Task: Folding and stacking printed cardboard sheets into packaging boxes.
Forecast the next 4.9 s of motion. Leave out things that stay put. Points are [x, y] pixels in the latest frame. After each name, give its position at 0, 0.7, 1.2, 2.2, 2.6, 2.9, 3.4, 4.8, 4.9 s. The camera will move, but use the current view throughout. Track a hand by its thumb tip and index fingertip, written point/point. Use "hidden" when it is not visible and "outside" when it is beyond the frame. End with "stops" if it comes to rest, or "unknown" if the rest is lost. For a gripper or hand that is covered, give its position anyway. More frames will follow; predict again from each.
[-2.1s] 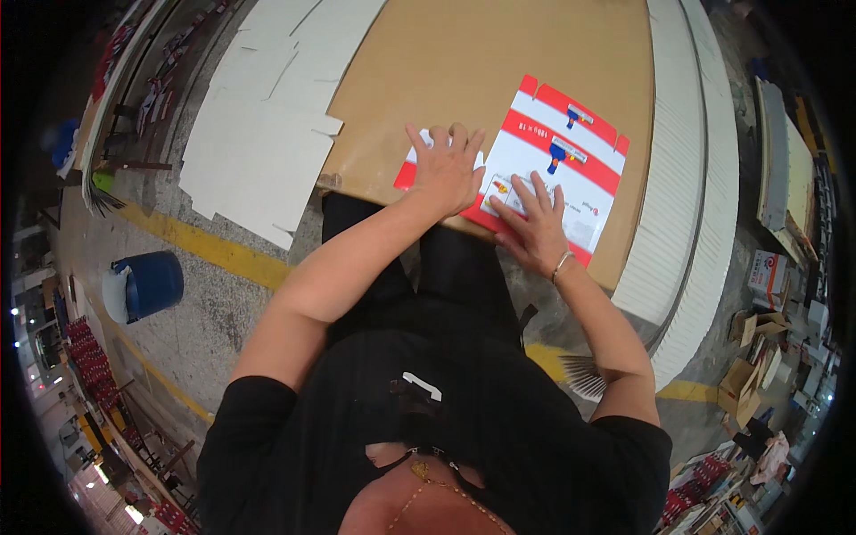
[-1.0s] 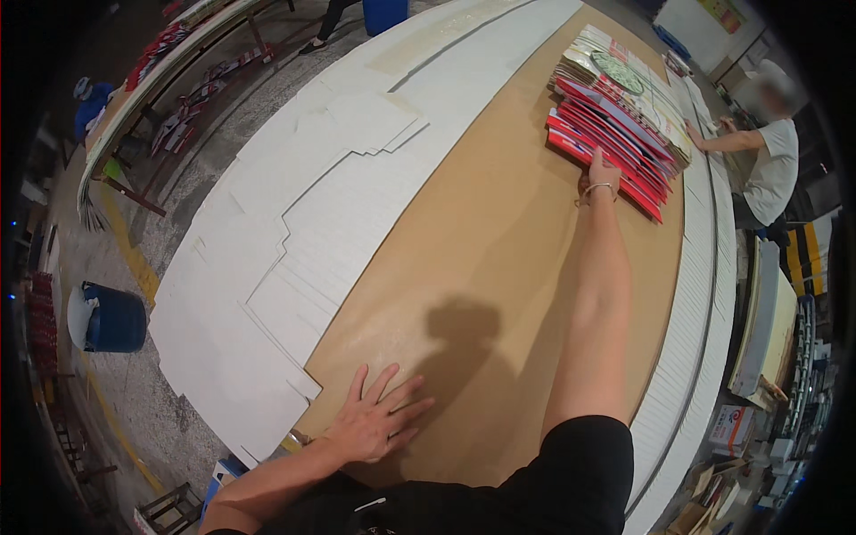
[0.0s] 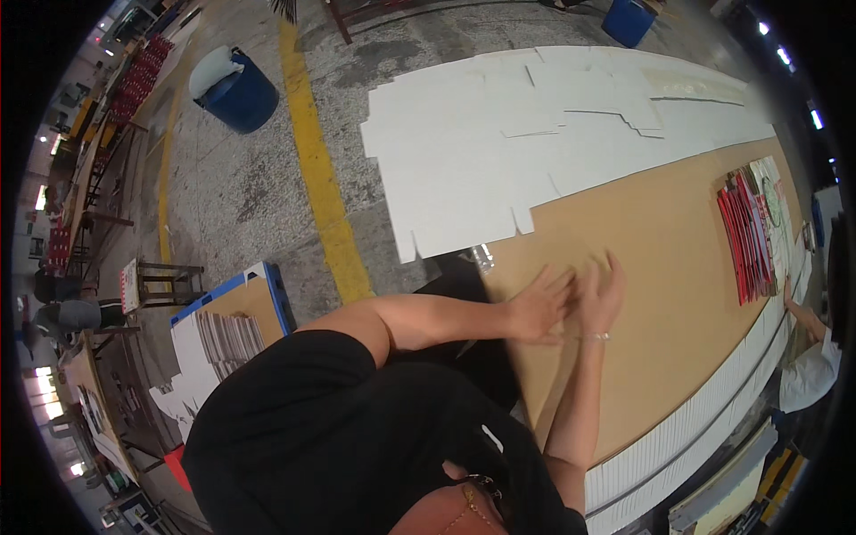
red and white printed cardboard box: [441, 181] [439, 134] [526, 293] [564, 369] [573, 377] [572, 377] [574, 384] [590, 371] [595, 381]
left hand: [562, 337]/[582, 300] [479, 310]/[494, 293] [518, 260]/[538, 257] [494, 359]/[536, 359] [520, 376]/[542, 370] [525, 339]/[562, 339] [509, 366]/[546, 378] [510, 325]/[520, 322] [511, 327]/[522, 323]
right hand: [582, 270]/[596, 253] [501, 253]/[503, 218] [594, 412]/[594, 397] [537, 447]/[552, 430] [560, 416]/[576, 413] [547, 402]/[555, 392] [515, 388]/[500, 386] [551, 400]/[573, 382] [557, 409]/[580, 392]

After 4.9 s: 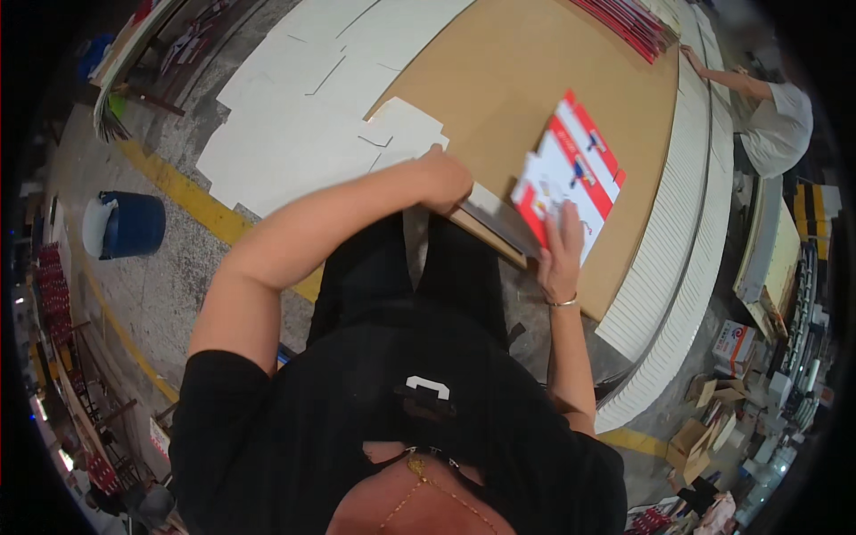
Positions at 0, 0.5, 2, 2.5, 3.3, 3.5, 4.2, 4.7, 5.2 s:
red and white printed cardboard box: [551, 194] [546, 197] [555, 197] [553, 203] [553, 194] [559, 154] [594, 37] [628, 31] hidden
red and white printed cardboard box: hidden hidden [281, 162] [281, 162] [281, 162] [281, 162] [281, 162] [281, 162] [306, 208]
left hand: [441, 206]/[450, 198] [451, 196]/[451, 171] [448, 194]/[481, 155] [470, 205]/[479, 164] [508, 154]/[505, 115] [475, 115]/[463, 81] [468, 160]/[483, 132] [489, 146]/[500, 113] [239, 236]/[258, 240]
right hand: [537, 242]/[544, 212] [513, 243]/[518, 215] [512, 240]/[502, 217] [505, 245]/[493, 224] [499, 243]/[500, 213] [549, 221]/[549, 194] [605, 58]/[609, 60] [601, 20]/[609, 18] [575, 110]/[573, 100]

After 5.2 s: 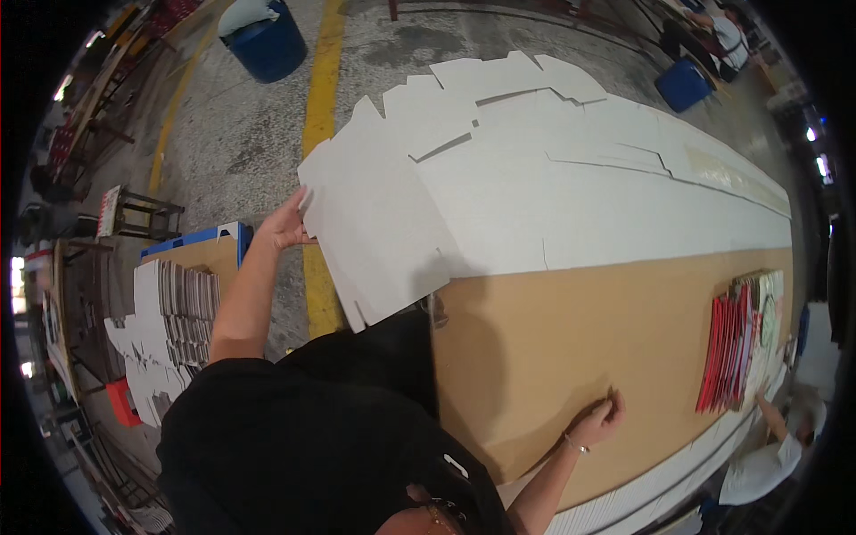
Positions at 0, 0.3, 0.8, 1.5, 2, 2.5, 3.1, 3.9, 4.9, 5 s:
red and white printed cardboard box: [374, 225] [372, 210] [459, 282] [529, 411] [509, 423] [504, 434] [491, 443] [525, 414] [516, 433] [512, 431]
left hand: [306, 190]/[317, 204] [285, 186]/[297, 176] [398, 336]/[420, 276] [426, 374]/[484, 392] [469, 424]/[477, 411] [472, 371]/[503, 378] [423, 418]/[463, 431] [429, 350]/[482, 342] [461, 344]/[468, 321] [459, 351]/[462, 334]
right hand: [610, 404]/[618, 394] [600, 369]/[607, 358] [279, 285]/[329, 213] [462, 479]/[471, 471] [478, 484]/[505, 499] [470, 455]/[475, 452] [451, 440]/[437, 426] [468, 409]/[504, 398] [451, 438]/[476, 430] [452, 437]/[476, 430]

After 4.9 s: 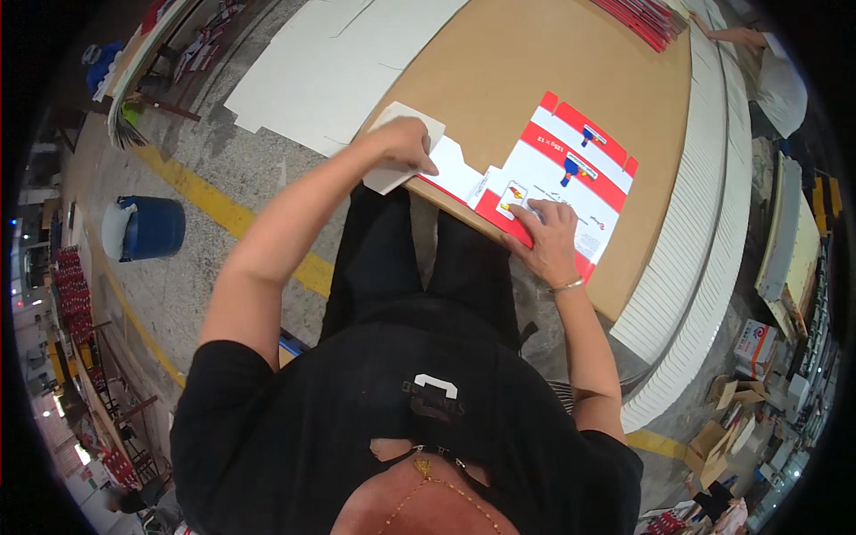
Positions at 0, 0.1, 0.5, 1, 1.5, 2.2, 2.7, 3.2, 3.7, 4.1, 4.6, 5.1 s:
red and white printed cardboard box: [546, 181] [541, 182] [538, 185] [541, 182] [549, 188] [551, 187] [596, 103] [616, 34] [604, 11] hidden hidden hidden
red and white printed cardboard box: hidden hidden hidden hidden hidden hidden [301, 100] [301, 100] [301, 100] [301, 100] [301, 100] [309, 80]
left hand: [430, 173]/[416, 157] [434, 178]/[421, 167] [389, 188]/[404, 175] [404, 140]/[398, 128] [464, 207]/[486, 174] [485, 192]/[500, 159] [463, 129]/[465, 100] [459, 132]/[465, 110] [460, 141]/[470, 116] [471, 124]/[469, 99] [478, 134]/[477, 106] [451, 217]/[452, 174]

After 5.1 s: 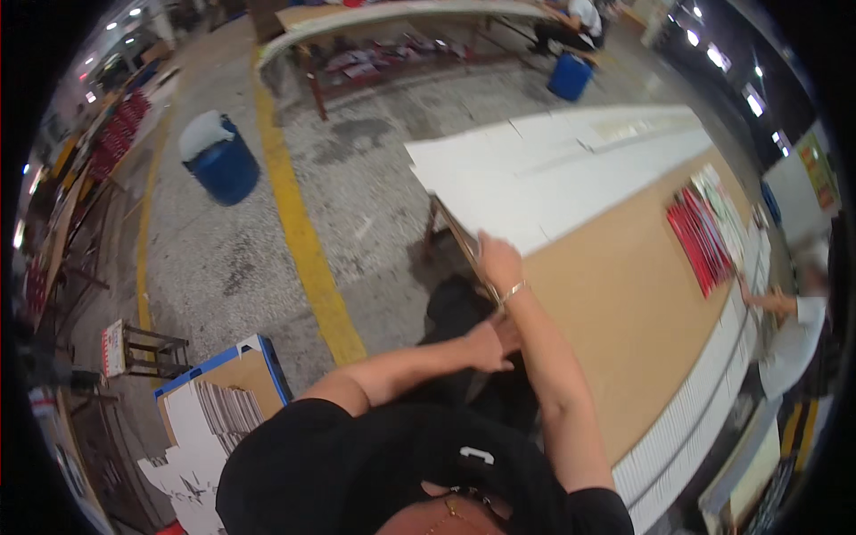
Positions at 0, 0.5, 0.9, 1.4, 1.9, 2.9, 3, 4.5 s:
red and white printed cardboard box: [479, 194] [551, 316] [591, 360] [591, 368] [589, 378] [593, 328] [584, 326] [587, 370]
left hand: [513, 363]/[533, 333] [531, 319]/[537, 313] [520, 395]/[543, 380] [549, 378]/[555, 365] [525, 354]/[544, 348] [531, 404]/[557, 389] [530, 407]/[550, 394] [485, 313]/[505, 307]
right hand: [482, 247]/[483, 239] [592, 403]/[596, 375] [570, 440]/[580, 417] [589, 422]/[615, 419] [566, 403]/[567, 395] [570, 386]/[587, 369] [568, 386]/[583, 365] [547, 397]/[567, 373]

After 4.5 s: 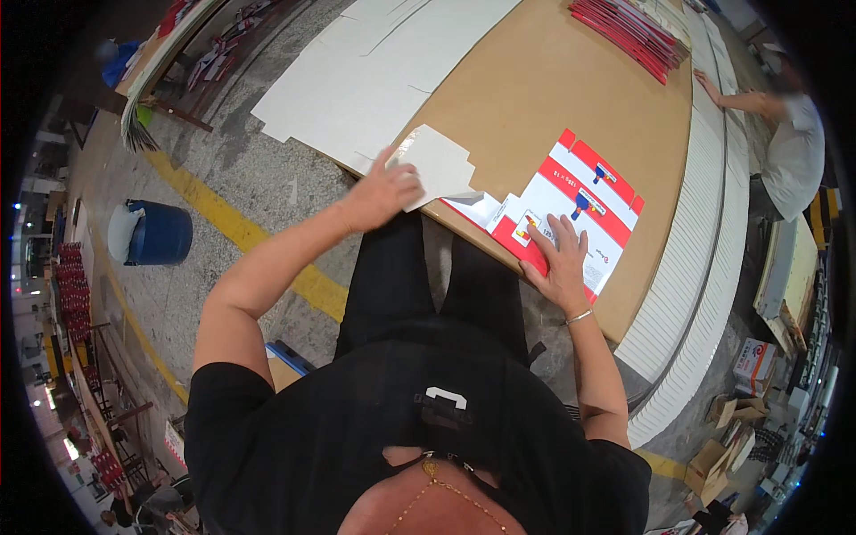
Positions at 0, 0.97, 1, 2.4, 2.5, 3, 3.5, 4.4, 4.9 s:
red and white printed cardboard box: [551, 217] [555, 217] [556, 217] [560, 216] [561, 215] [562, 217] [566, 221] [590, 80] [606, 46]
left hand: [409, 207]/[426, 190] [422, 164]/[435, 152] [424, 162]/[435, 152] [497, 220]/[501, 178] [503, 216]/[505, 173] [518, 166]/[506, 126] [513, 183]/[516, 146] [474, 191]/[475, 171] [464, 174]/[477, 163]

